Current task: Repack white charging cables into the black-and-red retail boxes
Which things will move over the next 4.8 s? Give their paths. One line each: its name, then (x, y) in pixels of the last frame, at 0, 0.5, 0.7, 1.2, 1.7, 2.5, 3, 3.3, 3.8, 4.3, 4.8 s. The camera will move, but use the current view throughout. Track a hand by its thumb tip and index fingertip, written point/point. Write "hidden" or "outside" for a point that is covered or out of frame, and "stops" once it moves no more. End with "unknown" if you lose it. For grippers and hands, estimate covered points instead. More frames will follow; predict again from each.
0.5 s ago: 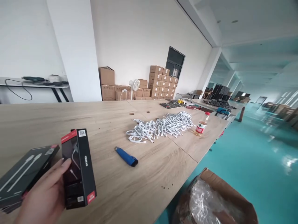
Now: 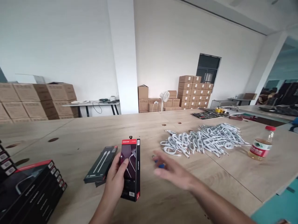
black-and-red retail box: (130, 169) (124, 168) (121, 172) (120, 176) (126, 176) (125, 176) (119, 178) (123, 176) (114, 185) (113, 190) (116, 194)
left hand: (128, 157)/(128, 151) (137, 168)/(122, 149) (135, 172)/(125, 154) (134, 182)/(146, 165) (137, 181)/(149, 162) (138, 181)/(149, 163) (135, 174)/(141, 159) (134, 174)/(141, 157) (129, 178)/(135, 158) (133, 189)/(136, 166) (141, 172)/(144, 168)
right hand: (157, 174)/(154, 156) (121, 209)/(115, 189) (134, 185)/(129, 182) (141, 179)/(136, 175) (144, 179)/(140, 176) (148, 173)/(145, 172) (148, 173)/(138, 170) (141, 168)/(146, 168) (153, 160)/(150, 155) (153, 160)/(151, 163) (149, 165)/(148, 169)

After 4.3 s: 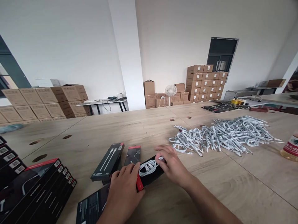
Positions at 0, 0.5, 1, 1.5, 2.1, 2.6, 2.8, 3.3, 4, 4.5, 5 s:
black-and-red retail box: (109, 197) (116, 208) stops
coiled white charging cable: (149, 167) (146, 172) (146, 175) (146, 181) (143, 168) (145, 171) (145, 176) (145, 175) (144, 174) (149, 174) (145, 176)
left hand: (138, 188)/(140, 164) (145, 171)/(148, 167) (147, 175)/(147, 179) (147, 182)/(151, 177) (145, 167)/(145, 161) (144, 173)/(148, 169) (147, 176)/(151, 168) (146, 172)/(148, 174) (146, 169)/(146, 172) (147, 172)/(150, 174) (147, 169)/(147, 179)
right hand: (158, 159)/(156, 161) (153, 165)/(153, 169) (148, 171)/(146, 175) (146, 174)/(143, 181) (149, 168)/(148, 152) (146, 174)/(146, 174) (147, 173)/(147, 173) (146, 170)/(148, 169) (155, 159)/(150, 164) (151, 177)/(147, 178) (150, 170)/(146, 164)

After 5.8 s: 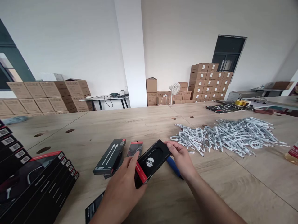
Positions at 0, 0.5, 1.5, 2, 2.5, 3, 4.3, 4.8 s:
black-and-red retail box: (128, 184) (138, 174) (146, 174) (145, 177) (154, 175) (158, 179) (84, 173) (7, 204)
left hand: (142, 180)/(140, 151) (144, 175)/(148, 149) (152, 166)/(133, 153) (147, 167)/(134, 154) (140, 166)/(141, 163) (145, 175)/(154, 169) unknown
right hand: (167, 143)/(164, 144) (156, 158)/(151, 154) (154, 178)/(155, 152) (153, 178)/(152, 158) (163, 161)/(163, 156) (165, 164)/(160, 165) (83, 147)/(88, 148) outside

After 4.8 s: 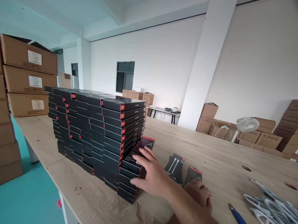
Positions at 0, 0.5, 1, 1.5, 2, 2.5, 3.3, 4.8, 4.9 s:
black-and-red retail box: (139, 153) (143, 144) stops
black-and-red retail box: (193, 177) (193, 177) (200, 180) (208, 172) (222, 183) (220, 192) (202, 174) (205, 178) (204, 175)
blue utility knife: (237, 215) (241, 218) (245, 220) (259, 209) (263, 202) (238, 188) (227, 206) (240, 201) (236, 201)
left hand: (203, 189)/(203, 182) (201, 186)/(196, 176) (216, 203)/(204, 178) (208, 176)/(218, 170) (233, 212)/(219, 173) (224, 199)/(230, 196) (201, 165)/(214, 175) (208, 170)/(217, 177) (210, 171)/(212, 172)
right hand: (134, 181)/(134, 154) (192, 161)/(191, 149) outside (269, 201)/(262, 206) (259, 199)/(260, 202) (237, 190)/(237, 189) (234, 215)/(230, 202) (242, 207)/(242, 203) (239, 207)/(238, 205)

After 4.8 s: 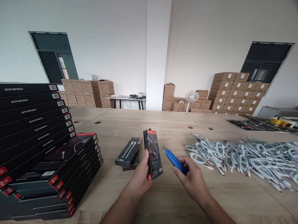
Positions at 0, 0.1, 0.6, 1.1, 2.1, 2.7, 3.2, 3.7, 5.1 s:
black-and-red retail box: (153, 154) (151, 153) (149, 152) (154, 156) hidden (167, 173) (172, 187) (165, 172) hidden
blue utility knife: (175, 161) (173, 162) (165, 171) (172, 168) (182, 165) (189, 168) stops
clear plastic wrapper: hidden hidden hidden hidden hidden (168, 170) (193, 156) (180, 184) hidden
left hand: (150, 148)/(159, 150) (150, 149)/(154, 148) (156, 161)/(153, 146) (157, 169)/(157, 151) unknown
right hand: (174, 165)/(175, 162) (172, 167)/(172, 165) (164, 176)/(164, 174) unknown

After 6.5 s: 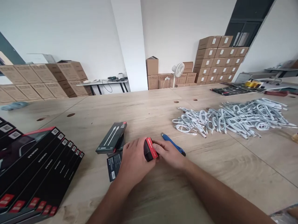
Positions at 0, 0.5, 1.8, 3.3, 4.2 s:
black-and-red retail box: (132, 159) (133, 157) (126, 156) (122, 169) (122, 169)
left hand: (154, 156)/(151, 144) (156, 157)/(153, 146) (145, 150)/(148, 136) (150, 144)/(149, 143) (148, 141)/(147, 144)
right hand: (153, 144)/(147, 144) (156, 152)/(147, 149) (158, 144)/(150, 143) (160, 137)/(161, 140) (158, 138)/(155, 141)

